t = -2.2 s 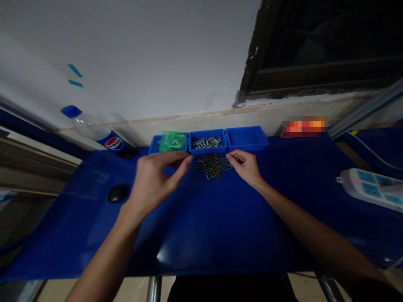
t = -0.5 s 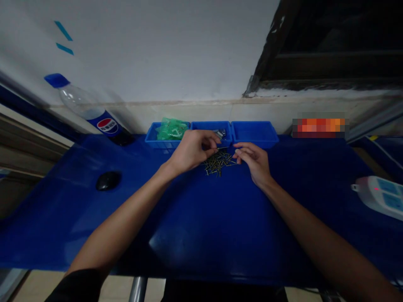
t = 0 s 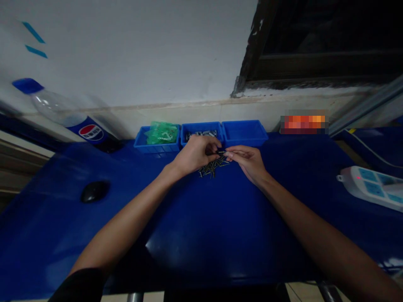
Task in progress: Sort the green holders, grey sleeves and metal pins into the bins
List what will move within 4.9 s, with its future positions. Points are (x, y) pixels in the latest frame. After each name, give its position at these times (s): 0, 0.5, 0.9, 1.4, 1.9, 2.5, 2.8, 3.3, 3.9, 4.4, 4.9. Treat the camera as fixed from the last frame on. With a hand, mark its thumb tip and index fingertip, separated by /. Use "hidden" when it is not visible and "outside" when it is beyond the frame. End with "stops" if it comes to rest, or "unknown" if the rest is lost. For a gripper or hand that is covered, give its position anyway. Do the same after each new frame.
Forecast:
thin metal pin: (222, 153) (234, 133) (234, 133) (234, 133) (234, 133) (234, 133) (234, 133) (234, 133) (234, 133) (234, 133) hidden
thin metal pin: hidden hidden hidden (192, 145) (192, 138) (210, 148) (223, 131) (233, 130) (233, 130) (233, 130) hidden
left hand: (216, 156)/(220, 151) (187, 160)/(195, 159) (187, 158)/(197, 157) (187, 149)/(196, 146) (191, 142)/(196, 139) (206, 149)/(211, 150) (197, 153)/(203, 153) (194, 155)/(201, 157) (204, 151)/(213, 142) (209, 154)/(216, 149) (198, 150)/(201, 150)
right hand: (227, 154)/(226, 150) (231, 153)/(233, 138) (233, 152)/(230, 147) (236, 149)/(235, 137) (228, 151)/(227, 137) (217, 154)/(217, 149) (229, 146)/(231, 135) (231, 149)/(230, 143) (223, 156)/(221, 149) (223, 157)/(223, 152) (233, 149)/(232, 135)

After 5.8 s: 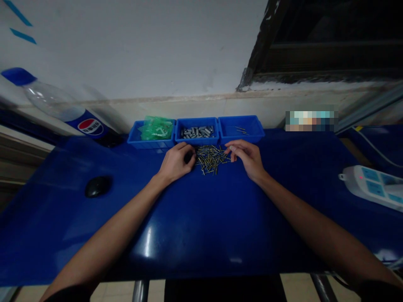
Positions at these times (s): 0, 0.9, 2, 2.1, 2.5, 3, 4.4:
thin metal pin: hidden (196, 149) (210, 157) (211, 155) hidden hidden hidden
left hand: (194, 155)/(195, 155) (195, 152)/(195, 149) (209, 161)/(206, 155) (209, 161)/(207, 155) (193, 157)/(197, 153) (189, 154)/(195, 151) (190, 164)/(195, 160)
right hand: (230, 147)/(226, 147) (228, 150)/(224, 148) (214, 164)/(213, 156) (215, 164)/(214, 157) (228, 148)/(228, 129) (229, 151)/(228, 140) (234, 148)/(232, 133)

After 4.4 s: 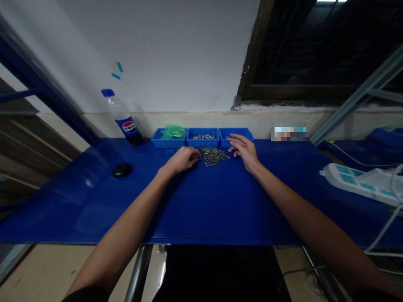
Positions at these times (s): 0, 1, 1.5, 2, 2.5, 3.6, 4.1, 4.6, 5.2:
thin metal pin: hidden hidden hidden (204, 148) (215, 148) hidden hidden hidden hidden
left hand: (196, 159)/(200, 158) (214, 154)/(214, 149) (200, 159)/(206, 157) (201, 151)/(203, 148) (209, 147)/(204, 144) (201, 156)/(204, 152) (199, 157)/(203, 151) (198, 156)/(202, 150) (206, 150)/(206, 144)
right hand: (230, 143)/(229, 134) (220, 150)/(218, 150) (231, 143)/(230, 134) (228, 145)/(227, 141) (219, 153)/(217, 148) (230, 145)/(228, 135) (229, 146)/(226, 137) (229, 146)/(226, 140) (224, 149)/(222, 145)

